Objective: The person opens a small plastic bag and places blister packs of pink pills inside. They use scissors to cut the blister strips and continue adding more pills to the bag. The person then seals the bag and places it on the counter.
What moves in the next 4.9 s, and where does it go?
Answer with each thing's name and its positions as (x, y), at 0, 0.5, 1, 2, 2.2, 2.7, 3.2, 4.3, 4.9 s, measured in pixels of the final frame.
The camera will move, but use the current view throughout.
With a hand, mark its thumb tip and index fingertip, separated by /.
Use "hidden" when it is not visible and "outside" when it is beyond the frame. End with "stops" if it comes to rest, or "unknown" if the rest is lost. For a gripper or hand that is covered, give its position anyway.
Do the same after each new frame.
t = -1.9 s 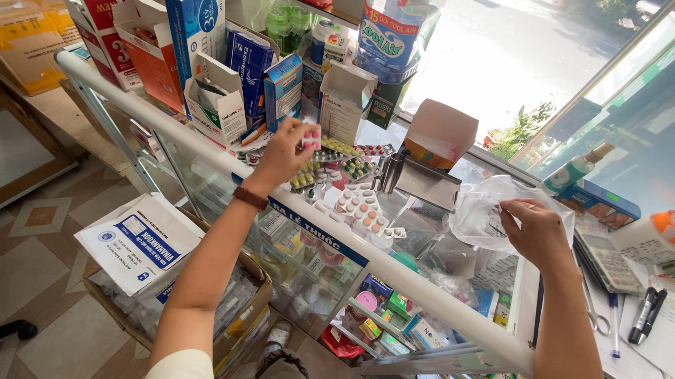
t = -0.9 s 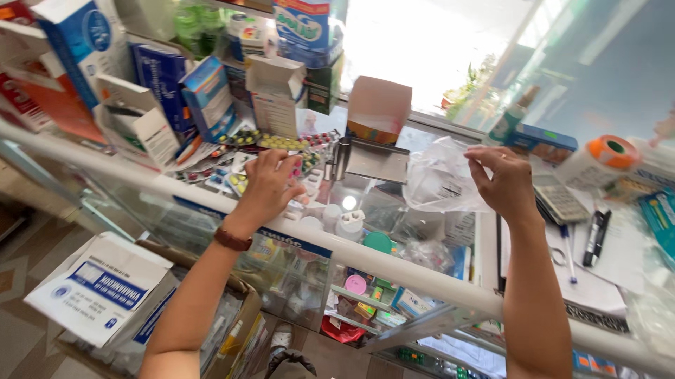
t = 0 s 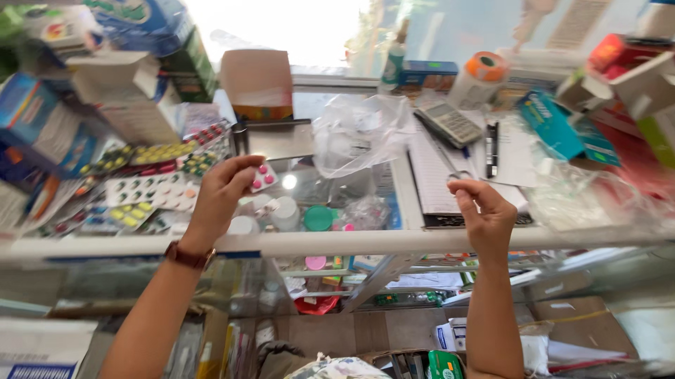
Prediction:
small blister piece of pink pills: (262, 177) (250, 189) (238, 201) (238, 201) (238, 201) (238, 201) (238, 201) (274, 189) (338, 174)
left hand: (251, 170)/(262, 162) (262, 211)/(252, 201) (357, 315)/(357, 308) (327, 287)/(331, 282) (325, 271)/(324, 269) (319, 262)/(321, 257) (341, 296)/(340, 291) (274, 195)/(272, 171) (339, 165)/(341, 163)
right hand: (464, 191)/(459, 184) (430, 190)/(425, 183) (369, 322)/(354, 314) (357, 330)/(350, 329) (354, 333)/(348, 331) (352, 335)/(346, 333) (349, 330)/(343, 330) (462, 186)/(461, 172) (458, 182)/(464, 176)

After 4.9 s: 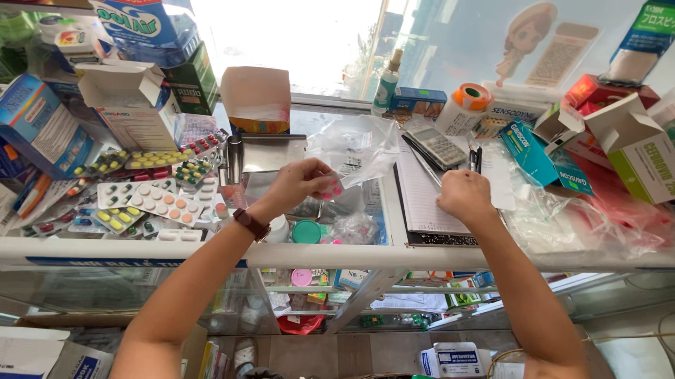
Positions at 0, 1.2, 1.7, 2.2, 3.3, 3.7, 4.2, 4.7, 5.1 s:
small blister piece of pink pills: (329, 187) (340, 224) (334, 217) (336, 218) (333, 222) (333, 227) (327, 232) (328, 227) (332, 226)
metal scissors: (428, 171) (359, 270) (360, 273) (348, 270) (342, 272) (349, 279) (342, 262) (343, 258) (427, 214)
left hand: (330, 179)/(332, 177) (334, 224)/(344, 209) (329, 217)/(334, 210) (328, 221)/(332, 213) (331, 224)/(329, 213) (327, 220)/(334, 206) (328, 223)/(333, 199) (324, 217)/(325, 196) (326, 213)/(339, 196)
right hand: (444, 198)/(450, 193) (360, 299)/(360, 300) (367, 309)/(360, 308) (345, 294)/(338, 296) (340, 297)/(335, 308) (349, 306)/(347, 312) (351, 285)/(340, 299) (356, 285)/(348, 298) (415, 254)/(400, 251)

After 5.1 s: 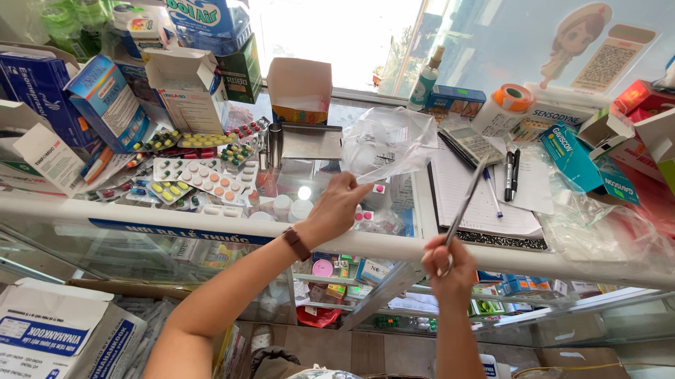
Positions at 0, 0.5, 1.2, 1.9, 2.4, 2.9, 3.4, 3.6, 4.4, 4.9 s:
metal scissors: (462, 213) (478, 182) (477, 189) (473, 199) (476, 192) (479, 184) (405, 192) (390, 192) (383, 197) (383, 197)
left hand: (358, 203)/(373, 187) (356, 222)/(371, 215) (300, 213)/(299, 201) (240, 238)/(211, 224) (292, 251)/(271, 233) (259, 249)/(270, 231) (204, 260)/(196, 244) (186, 241)/(188, 220) (184, 224)/(186, 207) (188, 195)/(177, 176)
right hand: (445, 251)/(429, 247) (456, 211)/(448, 211) (455, 210)/(452, 215) (451, 210)/(452, 217) (452, 209)/(450, 214) (448, 206)/(446, 212) (412, 216)/(412, 195) (396, 213)/(402, 194) (315, 325)/(303, 303) (276, 250)/(277, 241)

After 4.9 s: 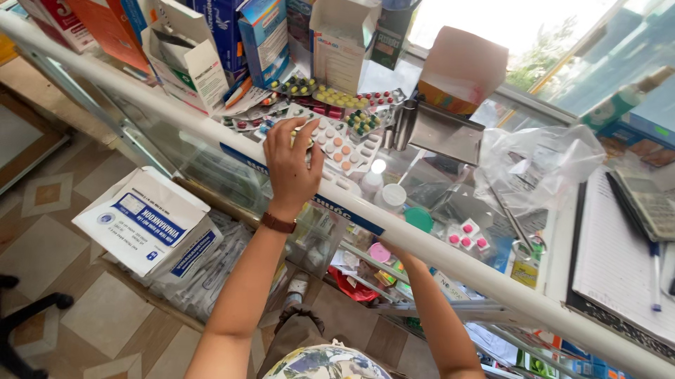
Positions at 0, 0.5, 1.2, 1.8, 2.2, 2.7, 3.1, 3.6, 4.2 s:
left hand: (318, 143)/(318, 121) (319, 141)/(321, 124) (314, 140)/(317, 128) (314, 141)/(316, 129) (313, 141)/(316, 131) (312, 139)/(315, 130) (313, 141)/(315, 129) (314, 140)/(316, 130) (396, 304)/(408, 295)
right hand: (362, 223)/(364, 213) (311, 173)/(313, 160) (315, 173)/(316, 161) (320, 174)/(319, 161) (321, 175)/(320, 163) (322, 177)/(321, 165) (323, 177)/(321, 164) (354, 180)/(355, 168) (435, 329)/(441, 324)

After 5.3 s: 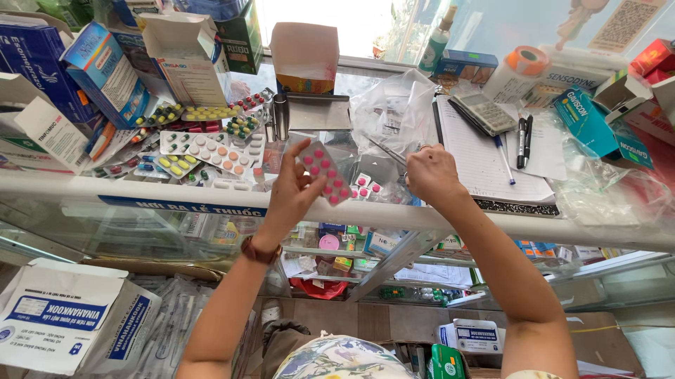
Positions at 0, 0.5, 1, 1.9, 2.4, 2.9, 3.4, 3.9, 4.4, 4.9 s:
metal scissors: (395, 157) (400, 218) (369, 240) (363, 232) (363, 232) (365, 235) (374, 235) (368, 219) stops
long blister strip of pink pills: (325, 175) (338, 168) (343, 173) (341, 175) (340, 175) (340, 174) (336, 171) (343, 177) stops
left hand: (325, 179)/(309, 141) (335, 171)/(322, 134) (339, 176)/(332, 138) (339, 178)/(333, 140) (338, 180)/(331, 141) (339, 180)/(332, 141) (331, 165)/(316, 128) (341, 179)/(343, 152) (343, 181)/(349, 168) (342, 179)/(347, 166)
right hand: (413, 175)/(415, 167) (394, 255)/(397, 245) (370, 264)/(365, 256) (375, 256)/(358, 250) (375, 260)/(359, 253) (366, 262)/(362, 254) (389, 267)/(368, 260) (373, 247)/(353, 242) (374, 247)/(355, 240) (372, 247)/(357, 248)

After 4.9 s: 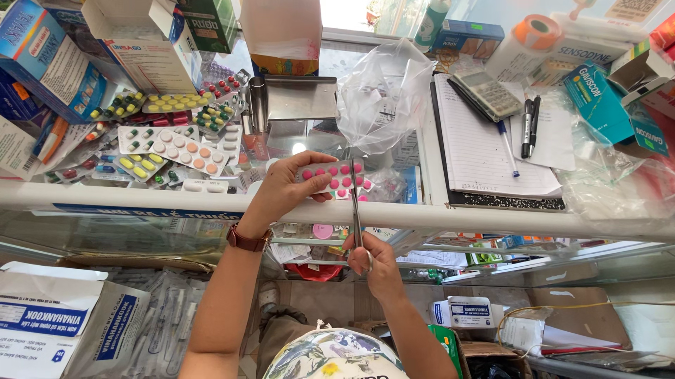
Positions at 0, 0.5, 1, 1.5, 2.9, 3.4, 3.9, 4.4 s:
metal scissors: (356, 219) (358, 226) (383, 253) (458, 126) hidden hidden hidden hidden
long blister strip of pink pills: (332, 176) (324, 175) (304, 153) (269, 159) (193, 155) stops
left hand: (329, 178)/(335, 162) (323, 174)/(325, 161) (272, 155)/(275, 141) (233, 166)/(237, 152) (364, 135)/(365, 133) (347, 108)/(355, 99) (364, 121)/(362, 89) (388, 134)/(389, 86)
right hand: (363, 252)/(348, 249) (363, 256)/(352, 256) (394, 280)/(388, 249) (446, 145)/(467, 133) (388, 104)/(381, 103) (410, 109)/(416, 91) (406, 82)/(411, 81) (397, 108)/(394, 111)

